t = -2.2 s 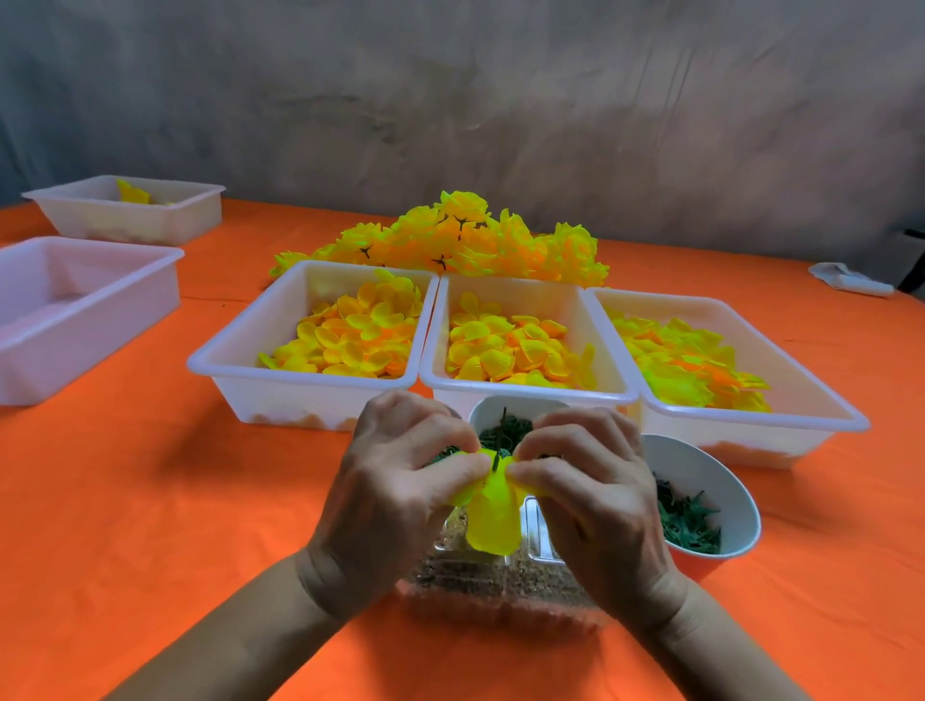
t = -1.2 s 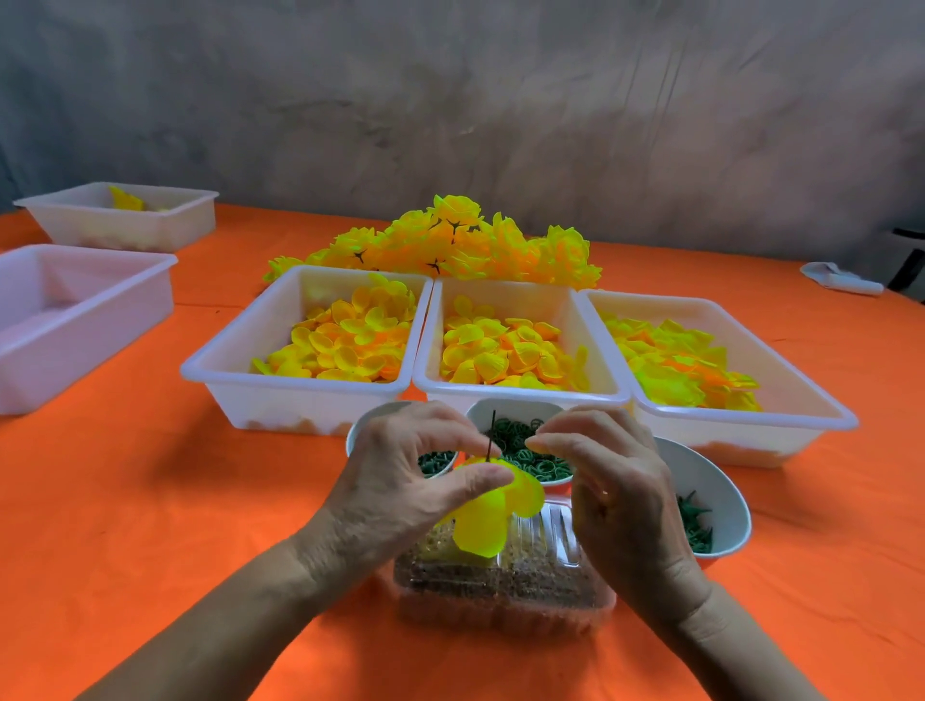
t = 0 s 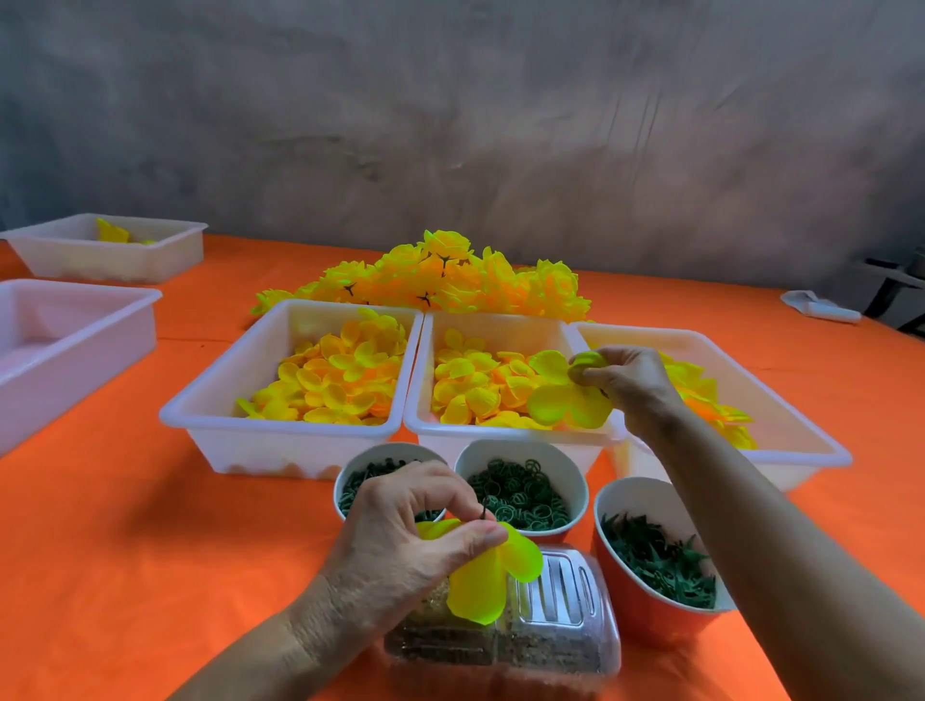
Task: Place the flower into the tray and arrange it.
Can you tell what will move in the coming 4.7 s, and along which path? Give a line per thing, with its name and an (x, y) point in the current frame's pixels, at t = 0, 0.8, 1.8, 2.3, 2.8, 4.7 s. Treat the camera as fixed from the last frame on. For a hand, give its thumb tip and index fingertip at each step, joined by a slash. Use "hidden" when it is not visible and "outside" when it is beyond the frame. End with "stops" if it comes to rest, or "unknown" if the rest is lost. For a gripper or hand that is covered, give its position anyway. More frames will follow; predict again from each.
yellow rounded petal layer: (569, 390) (498, 406) (491, 460) (483, 487) (467, 490) (482, 516)
left hand: (507, 526)/(482, 532) (495, 408)/(484, 403) (502, 496)/(489, 496) (503, 488)/(491, 502) (468, 466)/(475, 418) (462, 465)/(459, 467)
right hand: (568, 380)/(570, 365) (494, 421)/(497, 403) (499, 479)/(478, 461) (498, 486)/(488, 471) (502, 468)/(494, 461) (505, 481)/(498, 482)

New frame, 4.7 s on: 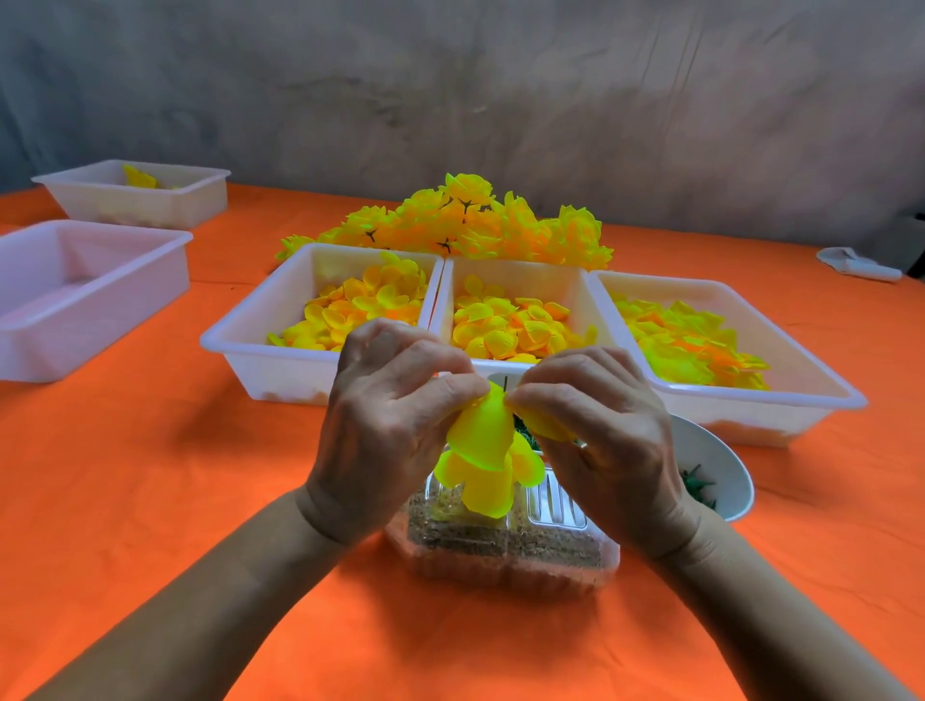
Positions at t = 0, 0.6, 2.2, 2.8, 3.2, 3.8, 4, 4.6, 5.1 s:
yellow rounded petal layer: (499, 418) (496, 445) (494, 457) (495, 471) stops
yellow-green pointed petal layer: hidden hidden hidden hidden hidden (672, 334) (670, 331) (666, 269) (544, 309)
left hand: (481, 375)/(478, 378) (484, 457)/(491, 385) (514, 422)/(502, 403) (517, 435)/(498, 439) (518, 429)/(511, 431) (517, 428)/(510, 439) (515, 429)/(510, 440) (515, 429)/(513, 437) (509, 435)/(509, 441)
right hand: (521, 389)/(514, 392) (515, 407)/(507, 404) (515, 457)/(505, 444) (533, 461)/(524, 437) (671, 343)/(693, 334) (709, 332)/(692, 329) (693, 337)/(703, 323) (680, 276)/(688, 271) (562, 331)/(565, 315)

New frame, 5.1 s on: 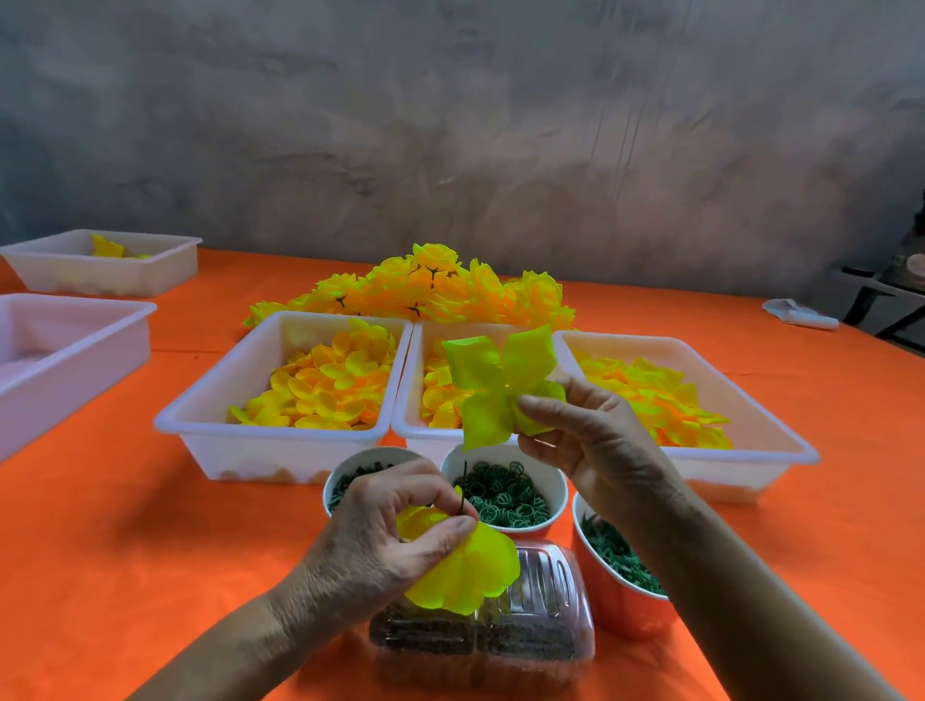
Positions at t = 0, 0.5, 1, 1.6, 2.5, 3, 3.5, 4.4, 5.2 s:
yellow-green pointed petal layer: (503, 386) (486, 426) (500, 435) (464, 445) (448, 460) (460, 456) (464, 465) (464, 477) (457, 523)
left hand: (473, 518)/(474, 525) (478, 513)/(472, 519) (478, 511)/(471, 518) (475, 517)/(466, 504) (478, 516)/(472, 504) (464, 418)/(448, 454) (456, 454)/(452, 463) (466, 465)/(454, 463) (442, 501)/(434, 522)
right hand: (521, 408)/(525, 390) (518, 424)/(516, 443) (533, 425)/(540, 437) (480, 468)/(459, 433) (456, 467)/(458, 460) (466, 476)/(465, 471) (480, 482)/(458, 460) (478, 496)/(460, 474) (466, 508)/(462, 474)

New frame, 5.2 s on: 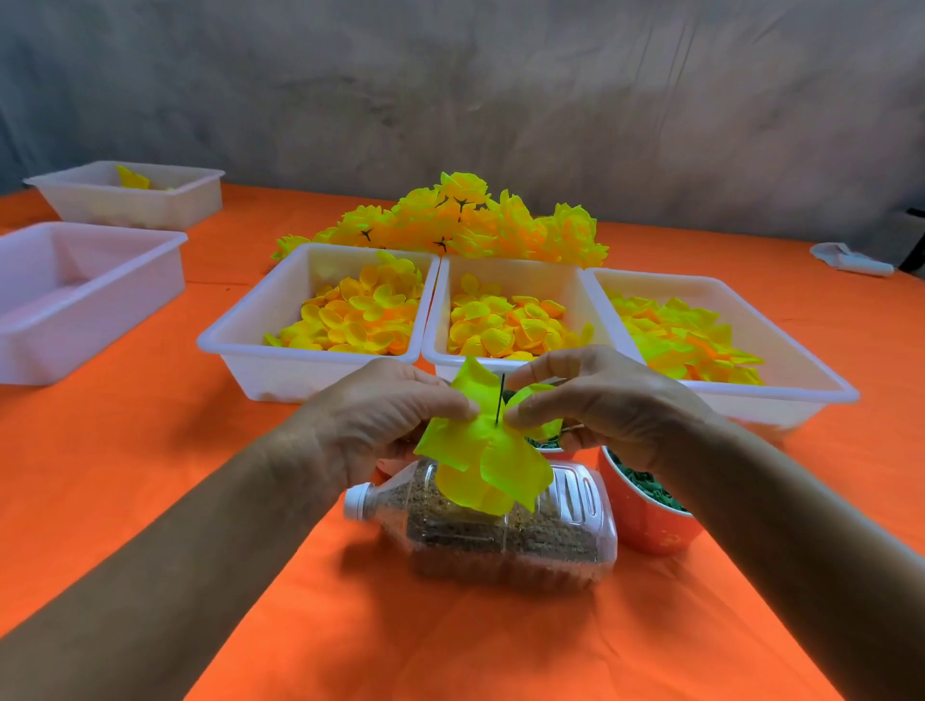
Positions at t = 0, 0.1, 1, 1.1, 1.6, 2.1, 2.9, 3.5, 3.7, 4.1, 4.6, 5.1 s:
yellow-green pointed petal layer: (491, 434) (491, 434) (492, 454) stops
yellow-green pointed petal layer: hidden hidden hidden hidden hidden (716, 306) (575, 284) (503, 324) (504, 342) (499, 352) (495, 367) (498, 362)
left hand: (475, 418)/(469, 433) (476, 420)/(470, 437) (524, 444)/(507, 431) (526, 445)/(505, 432) (524, 444)/(499, 434) (524, 447)/(496, 438) (522, 406)/(504, 374) (503, 318)/(501, 314) (503, 336)/(501, 343) (498, 342)/(496, 343) (491, 358)/(491, 357) (486, 350)/(487, 352)
right hand: (499, 423)/(496, 392) (499, 430)/(495, 397) (613, 338)/(616, 324) (661, 341)/(663, 323) (680, 355)/(672, 360) (705, 311)/(728, 306) (579, 299)/(564, 271) (520, 341)/(504, 320) (517, 362)/(496, 340) (506, 366)/(488, 368) (490, 380)/(487, 379) (514, 370)/(491, 374)

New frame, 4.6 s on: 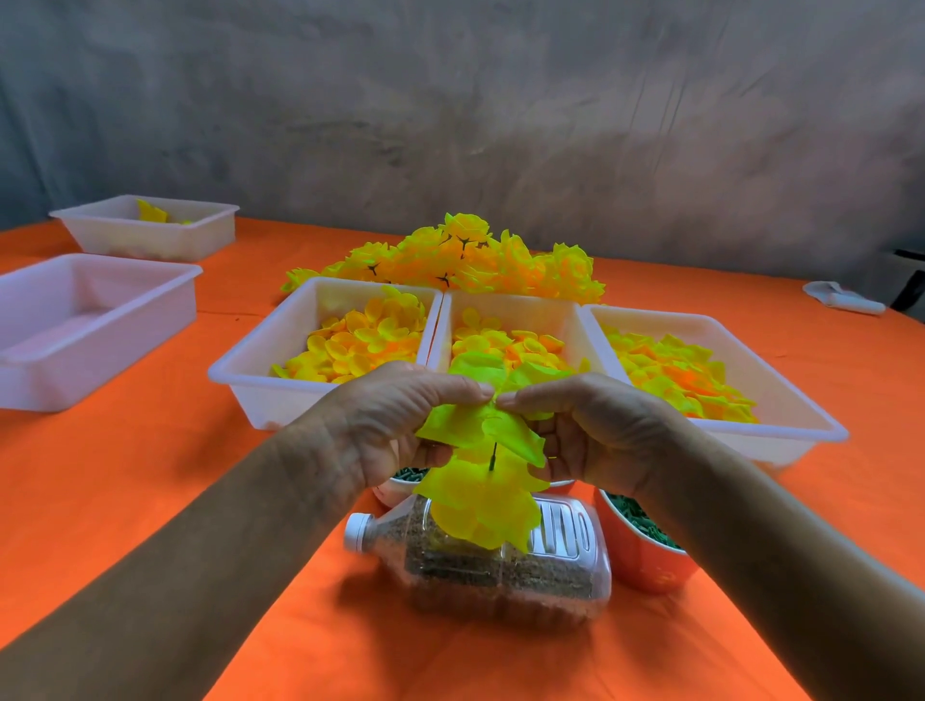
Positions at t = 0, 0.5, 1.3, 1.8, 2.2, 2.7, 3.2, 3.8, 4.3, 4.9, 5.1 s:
yellow-green pointed petal layer: (493, 405) (495, 400) (496, 418) (497, 421) (498, 432) (495, 454) (489, 481) (493, 490) stops
yellow-green pointed petal layer: hidden hidden hidden hidden hidden hidden hidden hidden hidden (674, 346) (674, 328)
left hand: (489, 395)/(489, 394) (484, 388)/(485, 389) (492, 410)/(480, 406) (501, 410)/(488, 388) (502, 417)/(491, 390) (498, 431)/(493, 407) (486, 465)/(480, 433) (516, 481)/(499, 466) (518, 480)/(502, 466) (520, 486)/(494, 468) (514, 485)/(494, 472)
right hand: (487, 417)/(485, 415) (510, 408)/(488, 411) (496, 424)/(503, 425) (504, 423)/(506, 401) (505, 434)/(511, 400) (499, 455)/(505, 413) (492, 479)/(504, 432) (509, 468)/(513, 434) (669, 410)/(659, 396) (677, 348)/(677, 347) (681, 340)/(689, 325)

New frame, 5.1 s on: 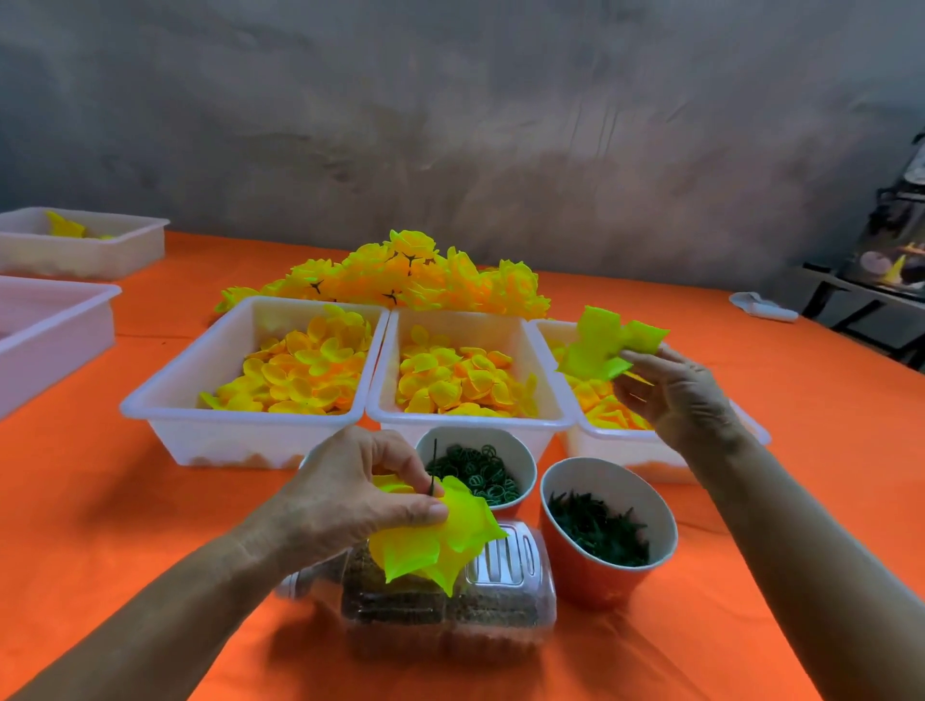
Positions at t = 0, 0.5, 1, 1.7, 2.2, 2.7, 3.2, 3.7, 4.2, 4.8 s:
yellow-green pointed petal layer: (610, 344) (527, 408) (506, 414) (453, 406) (447, 420) (441, 434) (437, 440) (438, 448) (439, 453) (436, 482)
left hand: (453, 516)/(434, 503) (452, 511)/(443, 495) (446, 503)/(442, 472) (462, 423)/(428, 401) (448, 426)/(416, 422) (436, 436)/(418, 444) (430, 437)/(421, 457) (428, 437)/(431, 464) (432, 436)/(413, 433) (425, 463)/(420, 434)
right hand: (616, 356)/(623, 341) (543, 415)/(517, 388) (504, 414)/(496, 389) (457, 413)/(451, 391) (444, 438)/(449, 390) (438, 440)/(450, 399) (436, 442)/(448, 417) (434, 447)/(439, 423) (436, 455)/(452, 423) (444, 475)/(437, 439)

